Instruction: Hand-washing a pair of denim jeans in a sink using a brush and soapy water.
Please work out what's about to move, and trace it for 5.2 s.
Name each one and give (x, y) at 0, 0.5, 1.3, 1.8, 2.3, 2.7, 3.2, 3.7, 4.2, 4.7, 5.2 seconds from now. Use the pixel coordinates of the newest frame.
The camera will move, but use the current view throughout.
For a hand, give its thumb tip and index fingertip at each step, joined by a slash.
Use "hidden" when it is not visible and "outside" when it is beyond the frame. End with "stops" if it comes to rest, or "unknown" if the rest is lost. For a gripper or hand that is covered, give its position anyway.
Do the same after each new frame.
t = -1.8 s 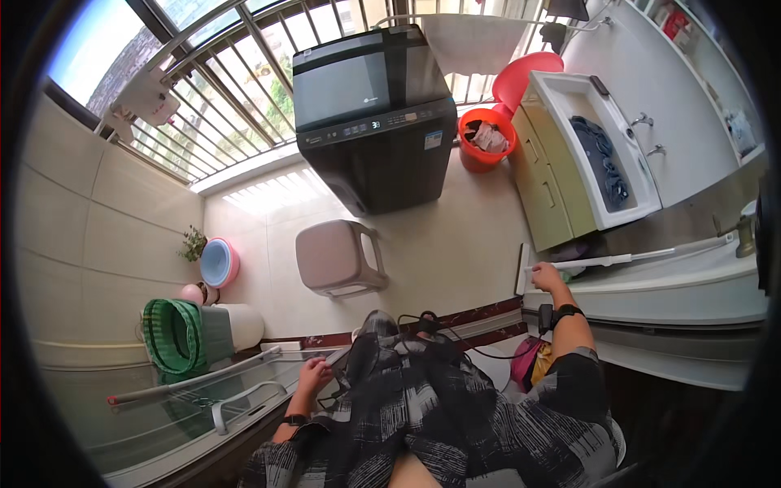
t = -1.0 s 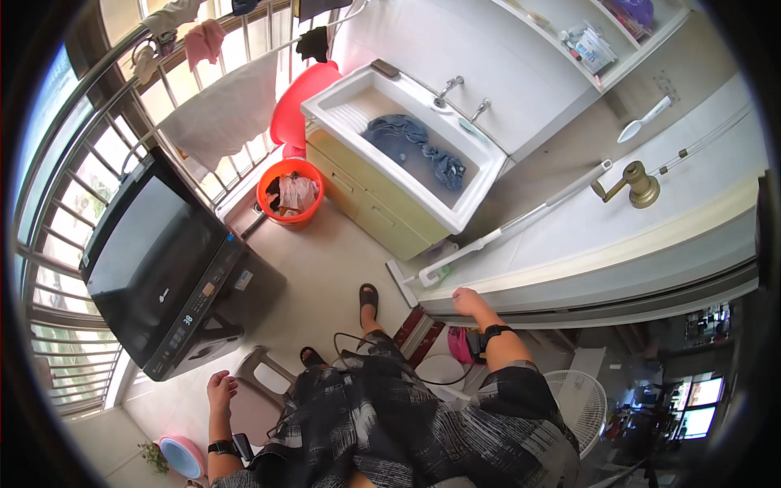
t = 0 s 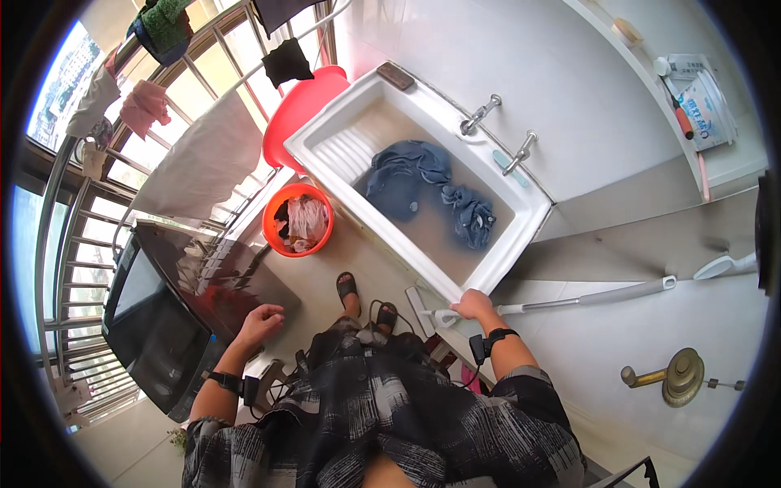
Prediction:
left hand: (279, 316)/(282, 310) (315, 230)/(318, 228) (324, 178)/(316, 181) (302, 178)/(304, 189) (302, 179)/(303, 192) (306, 179)/(306, 192) (308, 177)/(309, 190) unknown
right hand: (452, 308)/(465, 311) (454, 315)/(468, 321) (450, 316)/(464, 322) (450, 318)/(464, 324) (452, 321)/(466, 327) stops

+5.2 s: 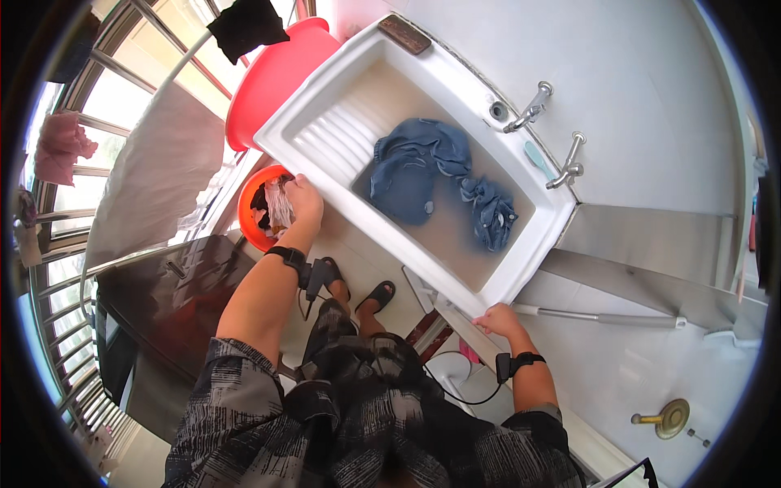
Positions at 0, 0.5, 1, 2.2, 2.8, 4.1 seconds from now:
blue denim jeans: (430, 174) (430, 174) (430, 174) (440, 186) (568, 239) (433, 185)
left hand: (284, 181)/(288, 185) (271, 248)/(276, 238) (170, 332)/(174, 331) (401, 219)/(397, 204) (446, 196)/(456, 167) (440, 206)/(446, 191)
right hand: (468, 322)/(481, 328) (471, 302)/(473, 302) (488, 235)/(495, 234) (539, 217)/(538, 212) (735, 287)/(736, 242) (499, 207)/(491, 188)

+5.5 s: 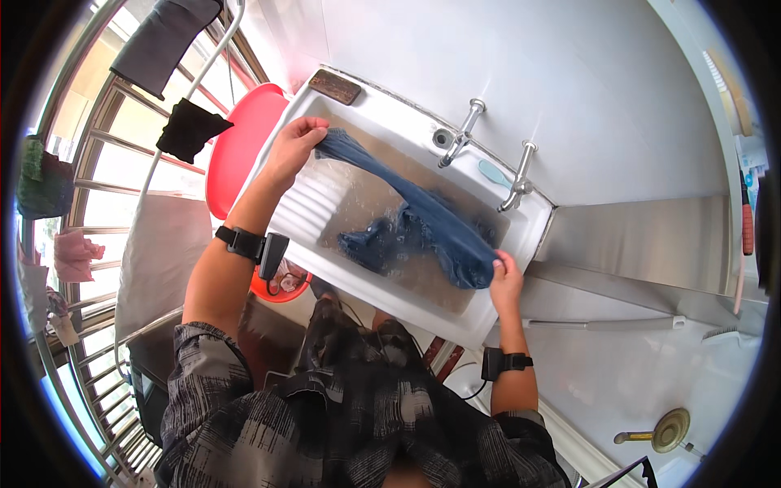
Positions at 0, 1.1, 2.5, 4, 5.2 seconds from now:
blue denim jeans: (425, 220) (361, 226) (358, 223) (352, 226) (367, 221)
left hand: (322, 133)/(326, 131) (288, 230)/(284, 227) stops
right hand: (494, 264)/(492, 255) (404, 223)/(411, 211) (377, 185)/(380, 184) (330, 174)/(344, 162) (413, 190)/(417, 188)

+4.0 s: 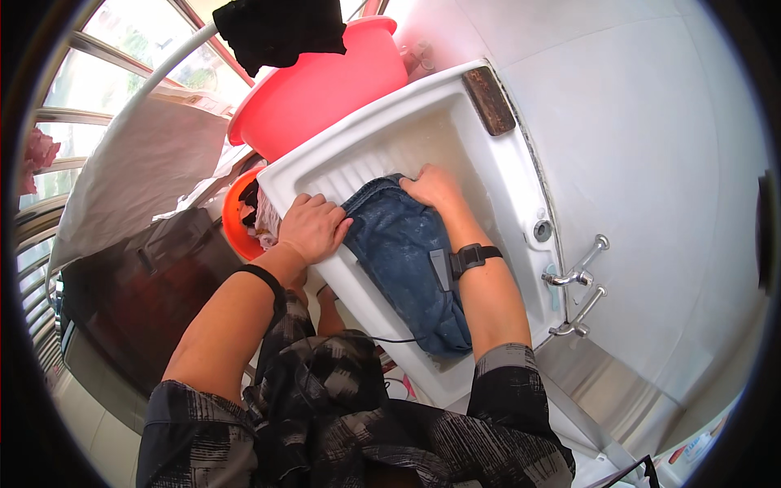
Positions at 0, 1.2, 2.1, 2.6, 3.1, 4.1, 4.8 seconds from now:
left hand: (345, 223)/(334, 223) (336, 222)/(330, 223) stops
right hand: (406, 178)/(424, 170) (467, 237)/(470, 235) (456, 256)/(463, 247) (456, 272)/(463, 271) (486, 282)/(487, 281) (425, 184)/(429, 187) (430, 187)/(440, 174)

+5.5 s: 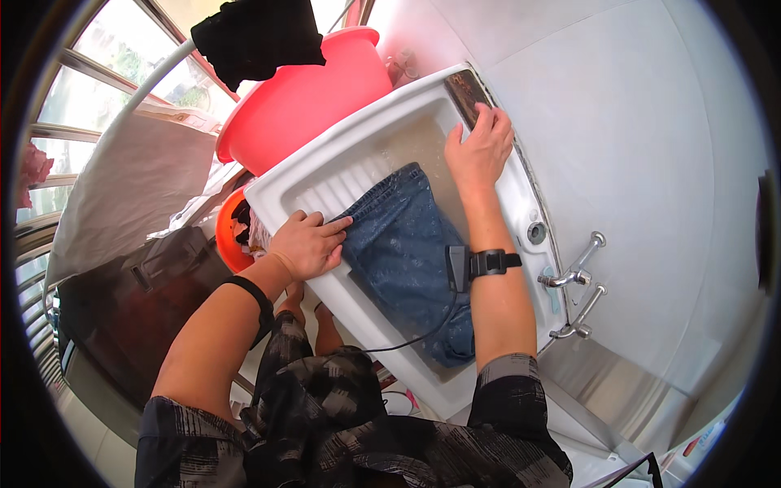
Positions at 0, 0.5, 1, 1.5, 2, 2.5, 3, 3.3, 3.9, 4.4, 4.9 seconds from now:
brown wooden scrub brush: (470, 104) (404, 173) (386, 210) stops
right hand: (456, 129)/(477, 107) (401, 191)/(415, 158) (482, 246)/(480, 243) (457, 267)/(459, 262) (447, 271)/(446, 270) (439, 266)/(436, 262) (433, 262)/(433, 259) (453, 262)/(466, 256) (460, 271)/(474, 269) (458, 268)/(475, 261) (452, 270)/(470, 260)

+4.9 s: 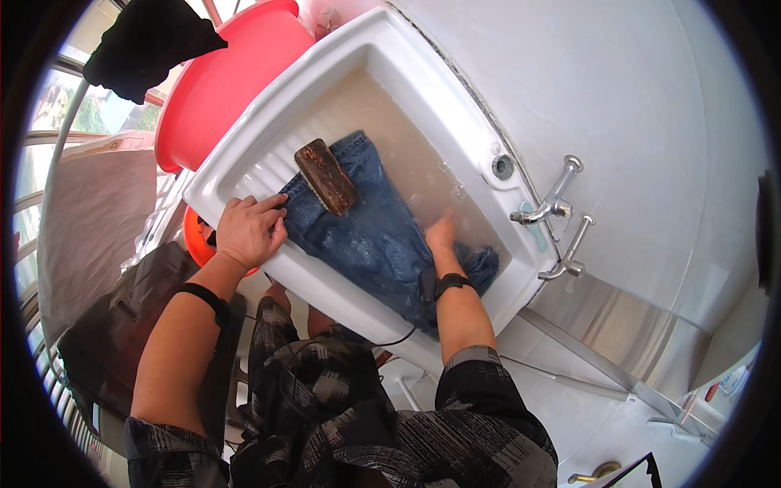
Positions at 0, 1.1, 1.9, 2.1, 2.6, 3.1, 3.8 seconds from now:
brown wooden scrub brush: (326, 176) (326, 176) (326, 176) (326, 176) (326, 176) (326, 176) (365, 139)
right hand: (426, 224)/(442, 209) (407, 222)/(409, 221) (407, 230)/(407, 230) (405, 234)/(407, 237) (381, 237)/(380, 240) (416, 194)/(417, 191) (358, 154)/(378, 118)

